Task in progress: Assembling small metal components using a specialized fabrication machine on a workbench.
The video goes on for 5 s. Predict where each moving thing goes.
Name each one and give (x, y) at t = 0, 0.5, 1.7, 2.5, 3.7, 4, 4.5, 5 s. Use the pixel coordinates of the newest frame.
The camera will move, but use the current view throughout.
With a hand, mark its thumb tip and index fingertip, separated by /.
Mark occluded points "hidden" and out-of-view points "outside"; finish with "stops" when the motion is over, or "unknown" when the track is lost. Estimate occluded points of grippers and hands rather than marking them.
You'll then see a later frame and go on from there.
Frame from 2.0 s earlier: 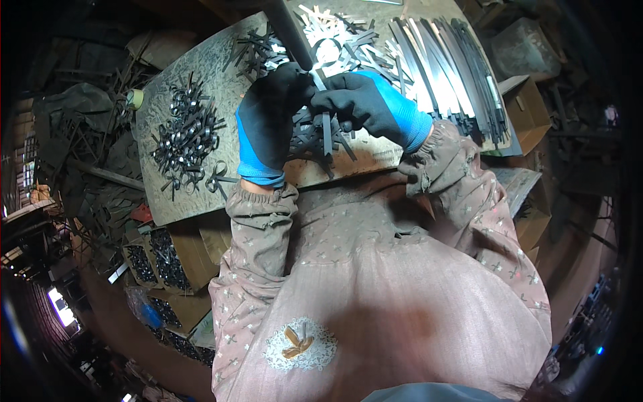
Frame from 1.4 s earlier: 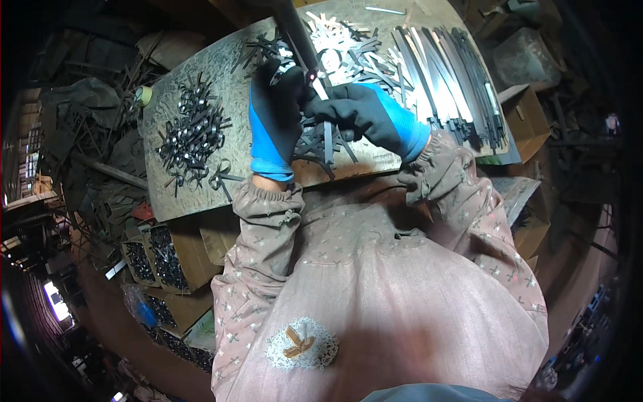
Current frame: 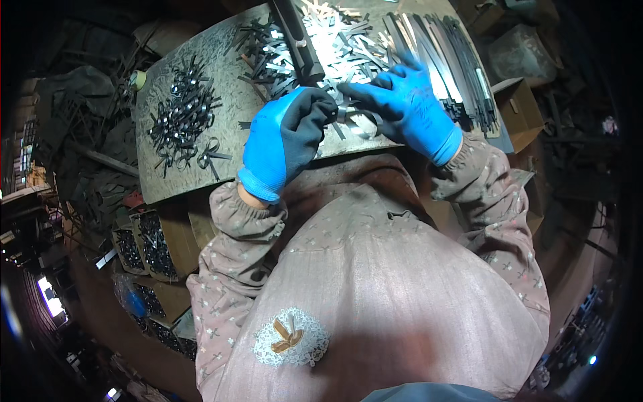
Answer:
metal bow with forked tails: (341, 111) (307, 69) (310, 80) hidden hidden hidden hidden hidden
thin flexible metal strip: hidden hidden hidden (396, 98) (310, 127) (299, 122) (315, 58) (320, 71)
left hand: (318, 111)/(328, 103) (294, 62)/(293, 57) (295, 84)/(293, 73) (224, 153)/(226, 141) (324, 147)/(333, 107) (322, 117)/(320, 97) (328, 67)/(334, 70) (318, 66)/(321, 61)
right hand: (363, 109)/(338, 89) (331, 101)/(306, 90) (325, 60)/(321, 64) (412, 142)/(415, 120) (374, 138)/(374, 105) (357, 103)/(358, 82) (346, 59)/(340, 56) (331, 47)/(331, 48)

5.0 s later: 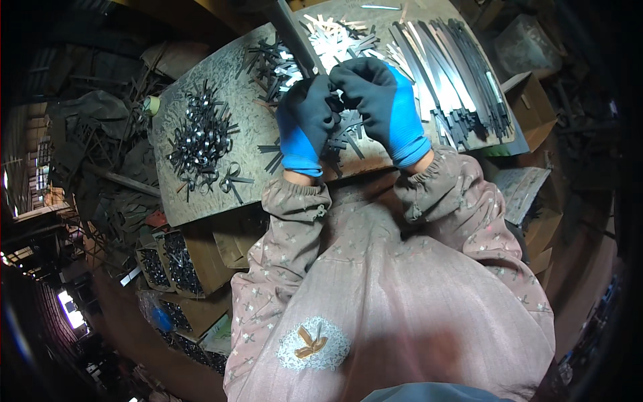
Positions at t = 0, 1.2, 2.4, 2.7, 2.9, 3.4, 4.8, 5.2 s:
thin flexible metal strip: (333, 92) (350, 94) (348, 132) (344, 134) (329, 131) (317, 106) (319, 82) (343, 153)
left hand: (330, 92)/(332, 86) (348, 117)/(353, 120) (356, 144)/(333, 146) (352, 146)/(329, 145) (344, 135)/(321, 125) (313, 95)/(298, 81) (301, 87)/(305, 69) (332, 181)/(332, 150)
right hand: (341, 74)/(342, 73) (352, 93)/(332, 76) (359, 110)/(344, 89) (362, 105)/(343, 83) (362, 105)/(344, 83) (349, 79)/(348, 72) (350, 92)/(329, 71) (362, 161)/(339, 130)

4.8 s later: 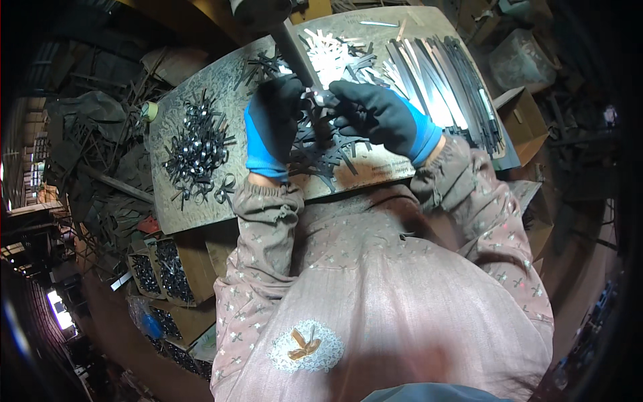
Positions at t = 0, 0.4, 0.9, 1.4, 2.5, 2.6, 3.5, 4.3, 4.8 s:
thin flexible metal strip: (315, 97) (333, 173) (317, 208) (302, 206) (323, 175) (324, 171) (328, 137) (312, 93) (311, 90)
Y-shaped metal piece: hidden hidden (346, 165) (351, 181) (343, 194) (345, 192) (345, 163) (327, 118) (323, 110)
left hand: (298, 103)/(303, 86) (325, 196)/(327, 166) (310, 237)/(311, 210) (302, 234)/(302, 204) (311, 213)/(315, 172) (312, 210)/(314, 166) (308, 175)/(324, 142) (291, 95)/(312, 96) (289, 99)/(304, 91)
right hand: (346, 110)/(326, 88) (356, 177)/(333, 147) (352, 197)/(346, 175) (376, 185)/(364, 172) (362, 198)/(349, 187) (361, 197)/(350, 187) (361, 174)/(348, 162) (345, 130)/(334, 118) (341, 130)/(325, 123)

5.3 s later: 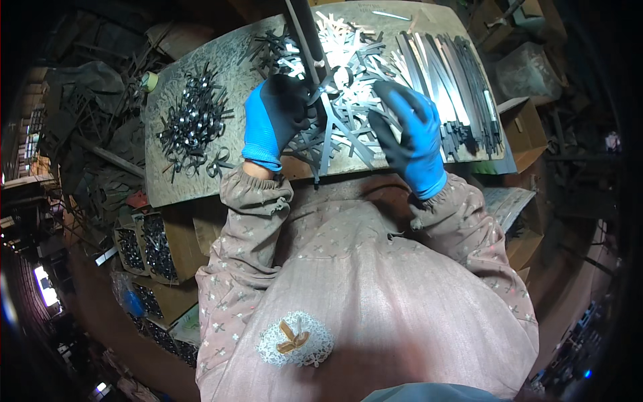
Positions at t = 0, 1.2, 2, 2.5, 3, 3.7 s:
thin flexible metal strip: (320, 90) (342, 129) (318, 74) (317, 68) (233, 97) hidden
Y-shaped metal piece: (331, 119) (335, 140) (310, 95) (305, 93) hidden hidden
left hand: (307, 99)/(312, 91) (320, 114)/(325, 112) (300, 58)/(299, 53) (308, 60)/(302, 56) (233, 101)/(241, 91) (241, 169)/(242, 156)
right hand: (369, 117)/(371, 92) (365, 148)/(339, 129) (334, 107)/(314, 95) (331, 103)/(314, 92) (412, 140)/(398, 116) (407, 144)/(416, 134)

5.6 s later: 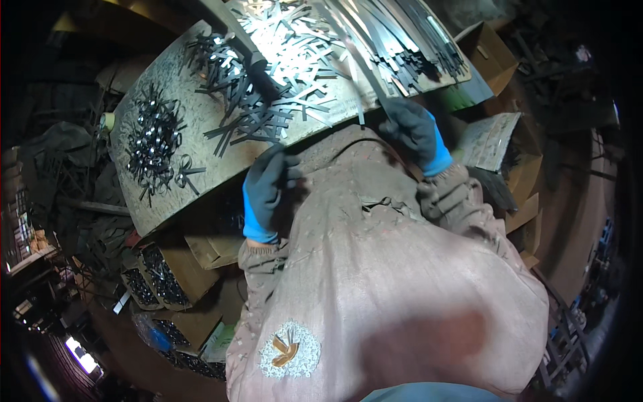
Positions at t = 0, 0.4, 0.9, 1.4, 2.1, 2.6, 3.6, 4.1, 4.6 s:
thin flexible metal strip: (366, 68) (295, 150) (288, 165) (243, 146) (246, 162) (279, 101) (235, 41) (245, 48) (277, 41)
long flat metal strip: (366, 68) (295, 150) (293, 154) (401, 33) hidden hidden hidden hidden hidden
left hand: (283, 161)/(283, 147) (307, 137)/(315, 124) (297, 153)/(305, 140) (240, 171)/(224, 133) (285, 151)/(262, 116) (275, 118)/(270, 109) (245, 58)/(256, 50) (246, 56)/(246, 55) (285, 80)/(292, 66)
right hand: (387, 113)/(382, 105) (374, 171)/(361, 169) (377, 157)/(364, 148) (425, 69)/(423, 56) (329, 143)/(292, 107) (293, 107)/(283, 91) (253, 34)/(252, 33) (261, 41)/(243, 36) (299, 27)/(287, 14)

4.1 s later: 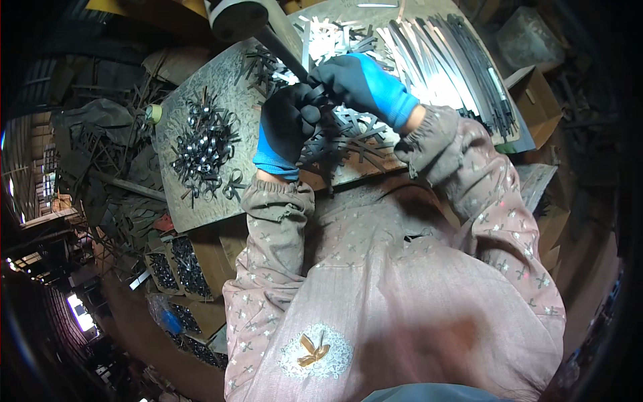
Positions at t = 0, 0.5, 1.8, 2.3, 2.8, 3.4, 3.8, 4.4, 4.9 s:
thin flexible metal strip: (314, 90) (350, 94) (344, 150) (347, 155) (306, 119) (306, 89) (305, 83) (309, 86) (352, 211)
left hand: (316, 101)/(315, 98) (352, 135)/(361, 123) (356, 154)/(337, 155) (358, 166)/(335, 169) (315, 118)/(310, 109) (283, 87)/(296, 60) (286, 82)/(300, 54) (284, 104)/(287, 72) (343, 230)/(348, 218)
right hand: (331, 85)/(312, 75) (374, 84)/(361, 64) (348, 118)/(341, 104) (354, 121)/(337, 104) (345, 101)/(344, 89) (330, 88)/(326, 88) (334, 93)/(318, 87) (348, 107)/(317, 85) (372, 216)/(360, 221)

